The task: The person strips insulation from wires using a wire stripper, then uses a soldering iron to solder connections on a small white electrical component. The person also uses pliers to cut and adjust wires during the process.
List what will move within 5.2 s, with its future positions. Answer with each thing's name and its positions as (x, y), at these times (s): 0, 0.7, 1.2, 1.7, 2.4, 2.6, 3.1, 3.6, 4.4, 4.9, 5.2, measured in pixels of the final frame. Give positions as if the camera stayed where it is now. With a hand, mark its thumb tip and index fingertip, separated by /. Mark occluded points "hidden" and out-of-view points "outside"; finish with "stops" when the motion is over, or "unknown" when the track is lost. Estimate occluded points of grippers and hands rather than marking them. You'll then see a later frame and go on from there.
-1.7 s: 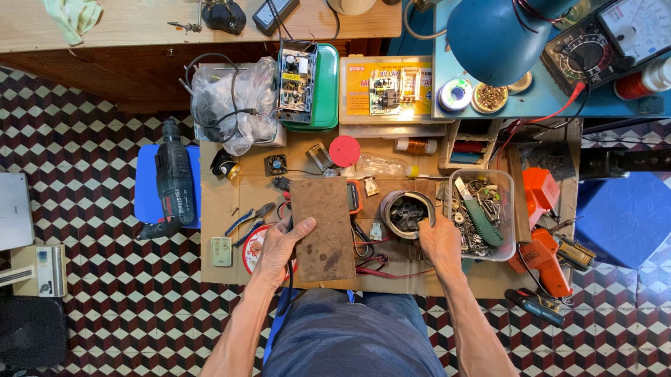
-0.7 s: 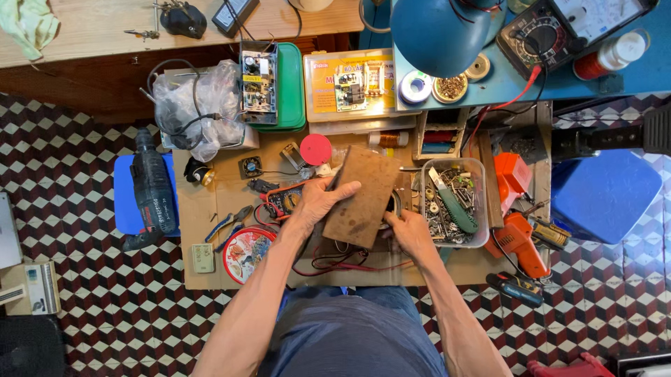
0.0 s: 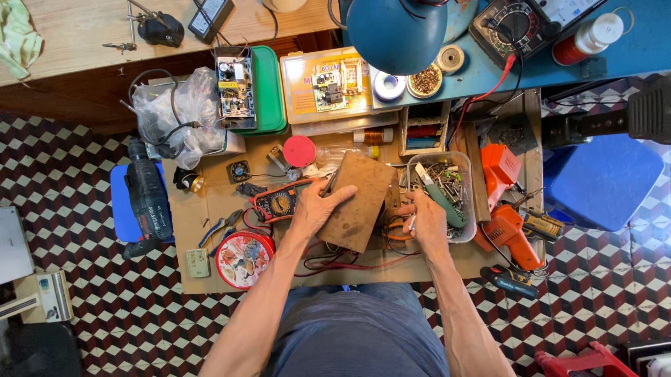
brown rectangular board: (356, 201) (365, 204) (372, 206) stops
small white electrical component: (412, 223) (375, 244) hidden hidden (455, 225) (416, 209) (398, 205) (378, 203) stops
black two-wire cable: (327, 185) (342, 180) (345, 185) (341, 185) (319, 176) (324, 190) (355, 187) (358, 198) (361, 199) stops
left hand: (352, 190)/(345, 189) (363, 190)/(358, 185) (367, 194)/(360, 182) (363, 197)/(356, 186) (320, 188)/(324, 189) (318, 204)/(334, 204) (370, 200)/(377, 193) (353, 199)/(360, 198) (357, 200)/(357, 195) stops
right hand: (420, 194)/(405, 201) (378, 220)/(372, 215) (409, 205)/(399, 202) (385, 209)/(393, 205) (457, 217)/(452, 201) (418, 196)/(409, 196) (404, 210)/(404, 196) (386, 204)/(381, 192) (379, 201)/(378, 201) (383, 203)/(385, 201) (384, 204)/(387, 205)

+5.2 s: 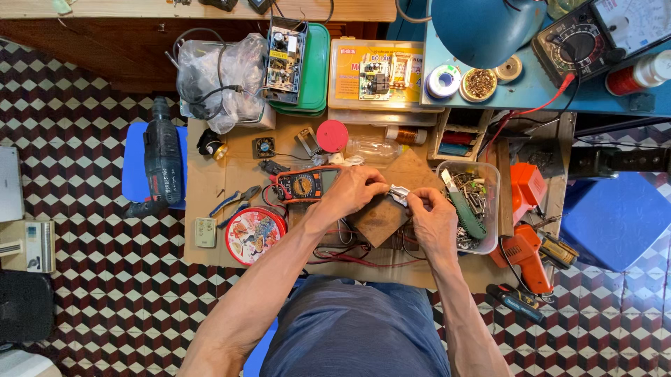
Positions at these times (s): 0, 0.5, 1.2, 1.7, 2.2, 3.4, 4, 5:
black two-wire cable: (389, 188) (389, 189) (394, 191) (394, 191) (411, 192) (408, 183) (408, 187) (422, 186)
green-handled utility knife: (464, 208) (464, 208) (464, 208) (464, 208) (464, 208) (463, 195) (421, 202) (427, 223)
left hand: (385, 188)/(383, 185) (387, 188)/(384, 184) (391, 187)/(383, 189) (392, 188)/(387, 186) (414, 197)/(417, 186) (401, 181)/(405, 189) (409, 184)/(408, 189) (416, 186)/(419, 186)
right hand: (410, 196)/(410, 198) (410, 196)/(410, 200) (411, 204)/(407, 208) (414, 204)/(410, 207) (438, 200)/(434, 197) (461, 205)/(472, 192) (421, 206)/(427, 174) (427, 208)/(431, 183)

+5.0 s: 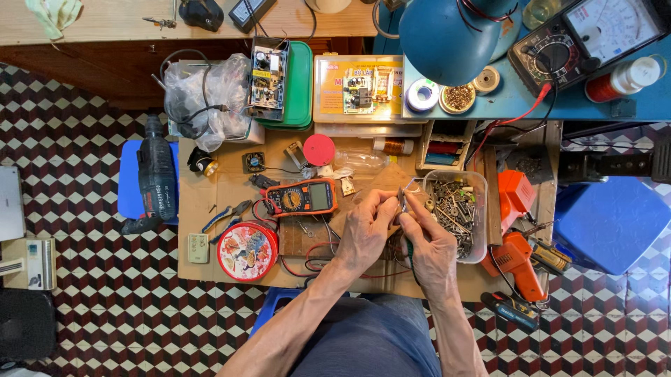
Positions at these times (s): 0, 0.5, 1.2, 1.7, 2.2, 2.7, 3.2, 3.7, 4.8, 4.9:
black two-wire cable: (398, 199) (424, 199) (399, 187) (384, 181) (397, 185) (398, 185) (413, 194) (392, 186) (404, 195) (405, 195)
green-handled utility knife: (406, 236) (426, 234) (487, 252) (443, 214) (412, 223) (413, 233) (432, 234) (441, 238) stops
left hand: (392, 200)/(396, 199) (418, 194)/(417, 194) (390, 189)/(396, 198) (376, 180)/(388, 188) (396, 185)/(398, 184) (394, 185)/(398, 184) (406, 199)/(408, 192) (386, 192)/(390, 184) (395, 202)/(396, 192) (395, 203)/(396, 192)
right hand: (405, 221)/(409, 196) (425, 211)/(430, 190) (497, 215)/(502, 195) (438, 175)/(426, 171) (411, 207)/(413, 171) (410, 210)/(410, 180) (436, 192)/(440, 169) (438, 177)/(434, 174) (425, 185)/(421, 188) (425, 186)/(421, 189)

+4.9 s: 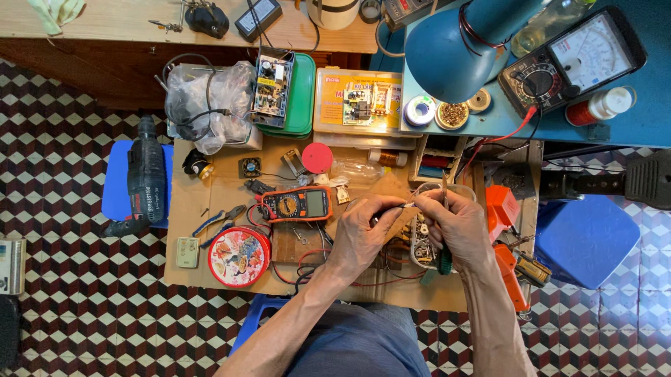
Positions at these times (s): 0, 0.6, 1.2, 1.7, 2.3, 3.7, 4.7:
black two-wire cable: (405, 205) (407, 203) (405, 204) (408, 203) (416, 213) (391, 211) (376, 208)
green-handled utility knife: (445, 241) (441, 225) (412, 227) (416, 228) (546, 255) (427, 266) (399, 270)
left hand: (396, 212)/(397, 202) (404, 206)/(401, 200) (402, 207)/(402, 200) (403, 207)/(404, 200) (409, 224)/(415, 212) (386, 216)/(390, 214) (372, 206)/(370, 202)
right hand: (423, 197)/(419, 200) (420, 213)/(418, 207) (412, 227)/(421, 193) (415, 226)/(413, 205) (549, 222)/(557, 212) (414, 210)/(414, 218) (393, 216)/(391, 224)

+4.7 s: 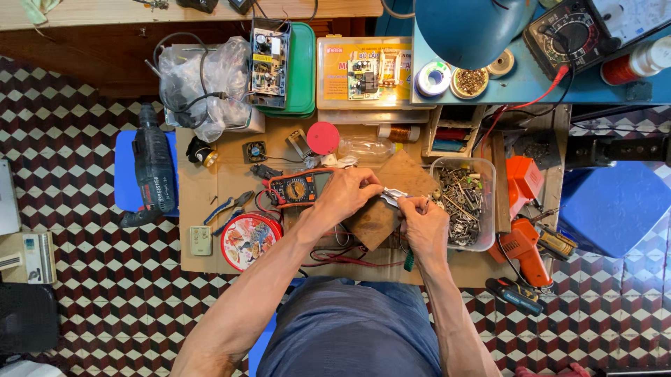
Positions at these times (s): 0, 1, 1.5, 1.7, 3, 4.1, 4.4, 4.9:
green-handled utility knife: (410, 256) (407, 254) (407, 259) (406, 262) (408, 210) (421, 207) (407, 264) (418, 262)

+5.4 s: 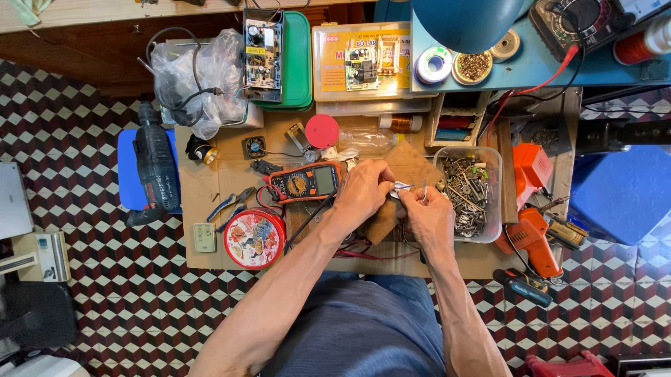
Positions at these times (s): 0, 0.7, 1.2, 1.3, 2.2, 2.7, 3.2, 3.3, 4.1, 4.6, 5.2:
green-handled utility knife: (423, 256) (424, 255) (430, 254) (426, 254) (422, 202) (418, 258) (417, 255) (420, 256) stops

